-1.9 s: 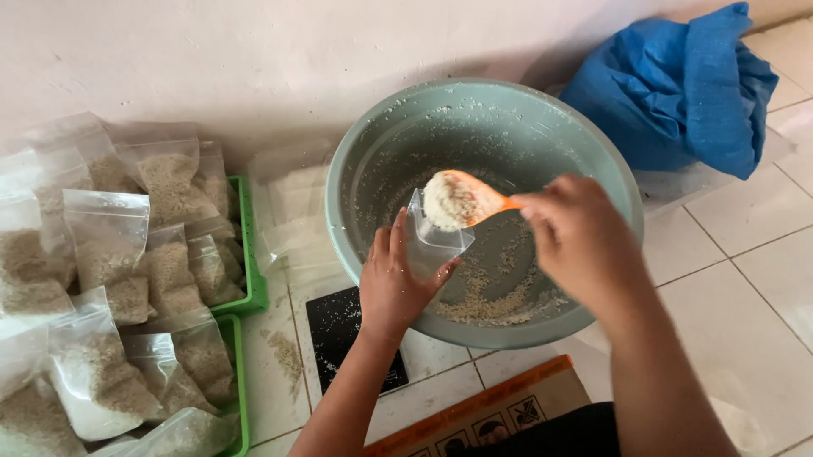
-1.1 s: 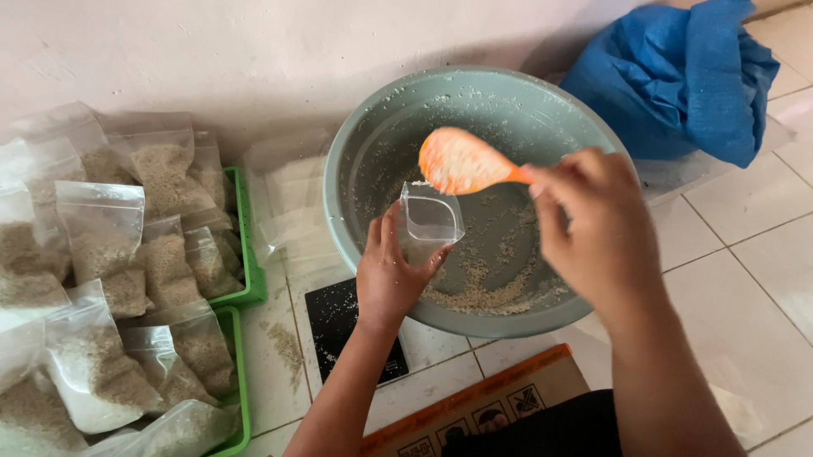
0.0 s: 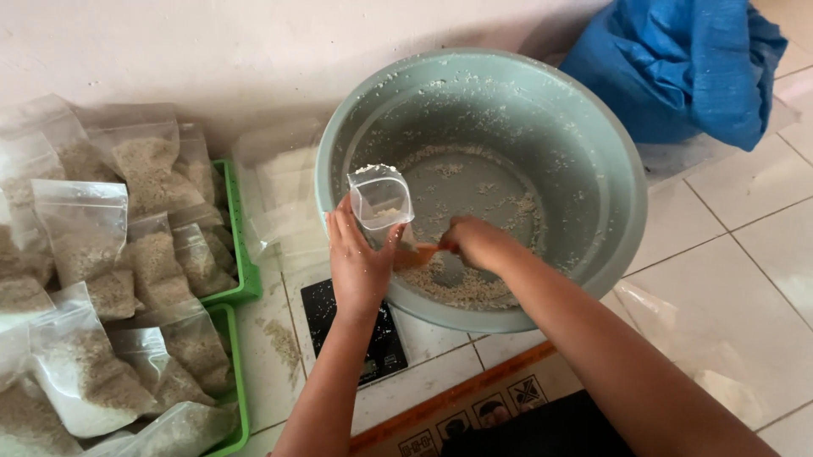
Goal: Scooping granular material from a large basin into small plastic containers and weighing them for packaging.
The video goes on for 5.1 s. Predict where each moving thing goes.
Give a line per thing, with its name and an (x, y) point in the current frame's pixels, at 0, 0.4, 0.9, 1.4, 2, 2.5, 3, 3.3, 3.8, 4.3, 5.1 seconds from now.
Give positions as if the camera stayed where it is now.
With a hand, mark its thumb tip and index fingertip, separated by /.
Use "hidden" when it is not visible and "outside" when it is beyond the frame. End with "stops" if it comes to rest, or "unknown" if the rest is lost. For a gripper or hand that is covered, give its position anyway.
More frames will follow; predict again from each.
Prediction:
orange plastic spoon: (415, 256) (460, 262) (441, 257) (455, 203) (464, 227) (476, 267) (484, 254) (501, 237) (482, 272) (461, 271) (510, 169)
small clear zip bag: (382, 209) (385, 209) (387, 211) (386, 205) (386, 206) (387, 207) (387, 207) (388, 209) (386, 210) (388, 206) (446, 225)
left hand: (406, 226)/(354, 198) (411, 227)/(358, 200) (412, 228)/(360, 200) (410, 226)/(360, 198) (409, 226)/(360, 198) (411, 228)/(362, 198) (411, 228)/(362, 201) (411, 229)/(363, 203) (411, 229)/(363, 201) (411, 226)/(363, 199) (456, 254)/(415, 201)
right hand: (459, 251)/(446, 250) (498, 245)/(488, 245) (487, 247)/(476, 241) (489, 207)/(479, 198) (513, 215)/(503, 216) (520, 246)/(502, 244) (525, 242)/(514, 240) (548, 222)/(535, 221) (514, 259)/(506, 254) (499, 252)/(493, 258) (600, 185)/(583, 170)

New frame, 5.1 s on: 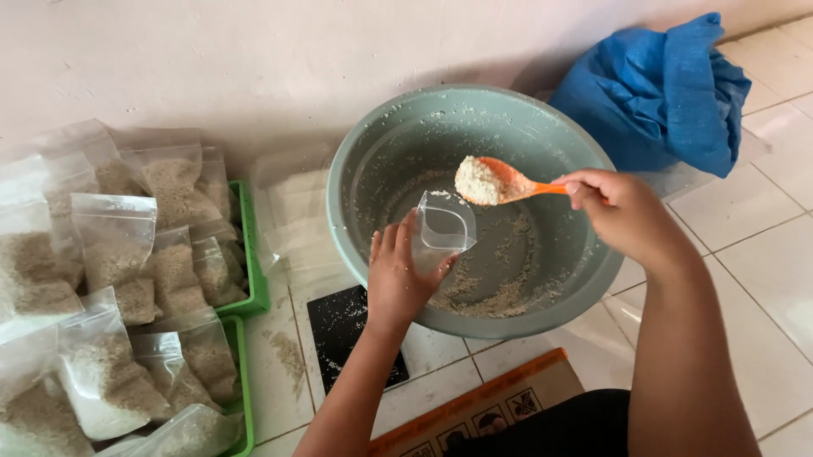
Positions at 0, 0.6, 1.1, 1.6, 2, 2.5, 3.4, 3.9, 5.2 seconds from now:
orange plastic spoon: (498, 183) (450, 191) (449, 188) (515, 201) (494, 252) (464, 216) (434, 174) (428, 275) (495, 245)
small clear zip bag: (442, 234) (433, 230) (434, 231) (426, 229) (377, 215) (378, 219) (383, 219) (379, 223) (445, 240)
left hand: (451, 260)/(414, 212) (451, 253)/(405, 214) (451, 252)/(406, 215) (438, 250)/(396, 218) (398, 229)/(350, 207) (398, 234)/(356, 212) (397, 234)/(360, 211) (397, 242)/(359, 215) (448, 264)/(423, 233)
right hand: (577, 195)/(562, 183) (511, 219)/(497, 212) (518, 202)/(506, 196) (573, 208)/(557, 200) (524, 253)/(523, 253) (496, 216)/(496, 221) (466, 182)/(463, 186) (451, 250)/(449, 253) (536, 238)/(533, 233)

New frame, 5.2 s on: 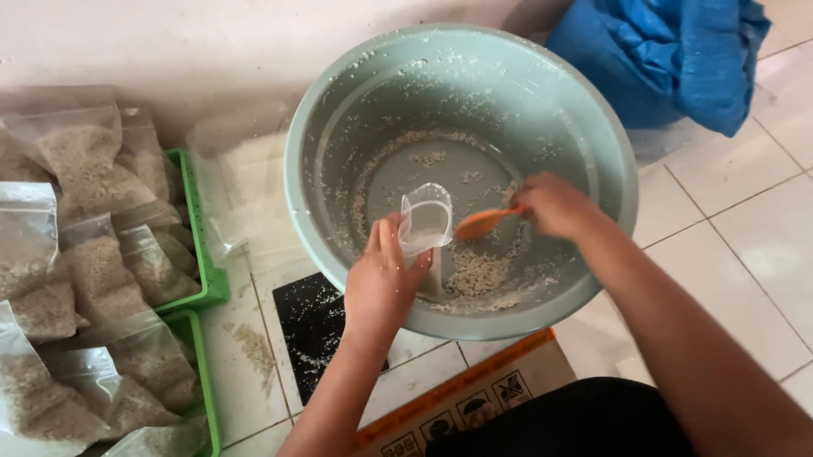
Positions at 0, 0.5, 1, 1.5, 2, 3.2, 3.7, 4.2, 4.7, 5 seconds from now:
orange plastic spoon: (480, 223) (480, 237) (517, 240) (466, 270) (447, 262) (448, 181) (504, 141) (493, 242) (459, 270) (479, 222)
small clear zip bag: (426, 228) (429, 257) (426, 261) (442, 255) (410, 230) (427, 218) (411, 215) (430, 247) (433, 261) (436, 266)
left hand: (429, 256)/(399, 221) (424, 288)/(402, 246) (426, 293)/(399, 254) (442, 287)/(414, 254) (415, 252)/(380, 222) (434, 230)/(394, 190) (420, 239)/(380, 200) (435, 278)/(398, 240) (441, 291)/(403, 251) (444, 294)/(408, 258)
right hand: (525, 216)/(522, 210) (524, 233)/(518, 229) (553, 235)/(556, 231) (487, 258)/(485, 258) (463, 247)/(461, 251) (506, 196)/(494, 197) (561, 164)/(557, 154) (535, 235)/(534, 236) (483, 253)/(478, 251) (527, 223)/(513, 223)

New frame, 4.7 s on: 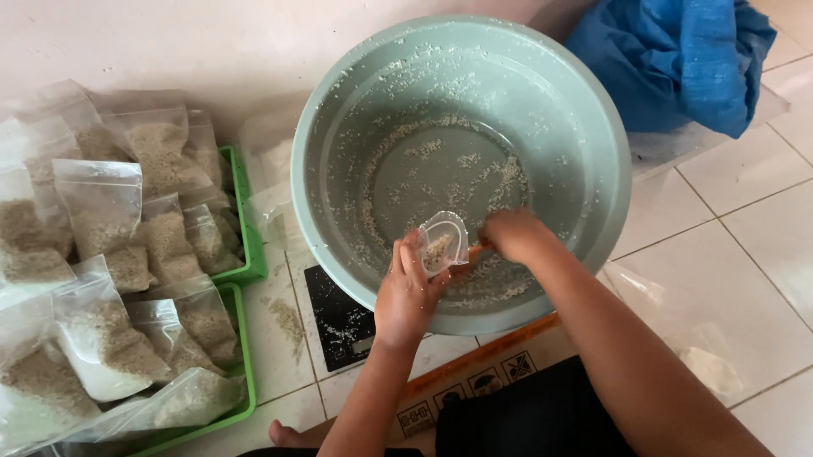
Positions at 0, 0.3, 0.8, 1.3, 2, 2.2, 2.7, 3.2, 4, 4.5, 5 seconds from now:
orange plastic spoon: (470, 258) (491, 213) (523, 203) (471, 258) (393, 239) (380, 227) (434, 168) (475, 174) (507, 148) (482, 210) (468, 135)
small clear zip bag: (442, 244) (444, 247) (440, 248) (423, 245) (436, 252) (439, 251) (440, 227) (433, 220) (410, 229) (450, 249) (452, 267)
left hand: (449, 272)/(415, 233) (451, 274)/(419, 239) (448, 273)/(413, 239) (439, 268)/(397, 240) (443, 267)/(410, 245) (445, 265)/(413, 243) (448, 256)/(413, 215) (445, 245)/(409, 207) (420, 250)/(377, 221) (454, 268)/(425, 230) (440, 278)/(429, 250)
right hand: (493, 241)/(488, 240) (537, 214)/(524, 214) (508, 208)/(551, 195) (502, 246)/(500, 250) (430, 245)/(417, 245) (409, 223)/(408, 230) (492, 170)/(486, 174) (540, 182)/(534, 179) (549, 169)/(548, 168) (503, 205)/(515, 223) (491, 150)/(495, 158)

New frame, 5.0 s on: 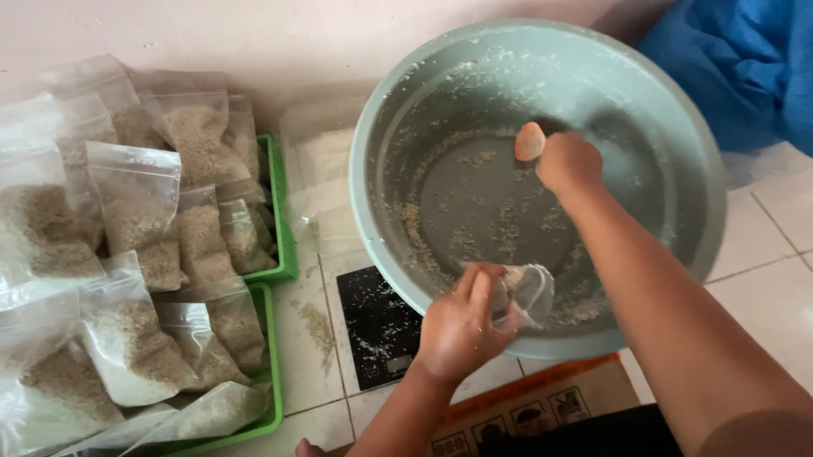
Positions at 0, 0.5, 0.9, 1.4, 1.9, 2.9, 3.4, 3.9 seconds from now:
orange plastic spoon: (530, 142) (418, 211) (465, 220) (537, 233) (605, 191) (551, 253) (533, 281) (518, 274)
small clear zip bag: (523, 294) (522, 298) (523, 287) (497, 263) (499, 253) (485, 246) (451, 208) (350, 313)
left hand: (506, 305)/(500, 274) (511, 300)/(504, 276) (515, 294)/(505, 267) (510, 288)/(473, 250) (514, 279)/(479, 249) (495, 260)/(462, 234) (456, 206)/(424, 179) (345, 308)/(297, 287)
right hand: (555, 160)/(557, 169) (459, 205)/(445, 206) (518, 251)/(517, 259) (603, 237)/(590, 239) (698, 237)/(674, 219) (590, 257)/(585, 253) (576, 276)/(560, 257) (561, 252)/(556, 238)

